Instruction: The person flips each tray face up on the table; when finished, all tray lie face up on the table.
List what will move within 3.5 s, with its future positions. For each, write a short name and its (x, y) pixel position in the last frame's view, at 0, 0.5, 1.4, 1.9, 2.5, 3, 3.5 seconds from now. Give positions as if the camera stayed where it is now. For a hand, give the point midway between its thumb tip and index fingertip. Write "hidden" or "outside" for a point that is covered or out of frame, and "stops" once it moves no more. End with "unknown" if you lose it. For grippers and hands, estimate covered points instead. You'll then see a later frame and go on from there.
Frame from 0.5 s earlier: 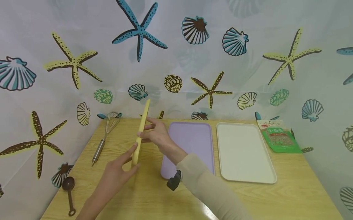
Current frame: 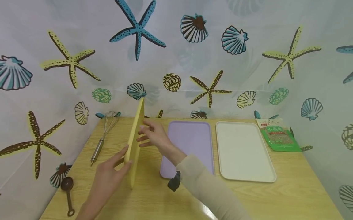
yellow plastic tray: (136, 141) (129, 143) (130, 143) (131, 143) (131, 146) (131, 147) hidden
left hand: (125, 149) (103, 144) (94, 151) (95, 154) (95, 158) (96, 158) unknown
right hand: (137, 125) (145, 152) (149, 146) (149, 145) (148, 146) (147, 148) unknown

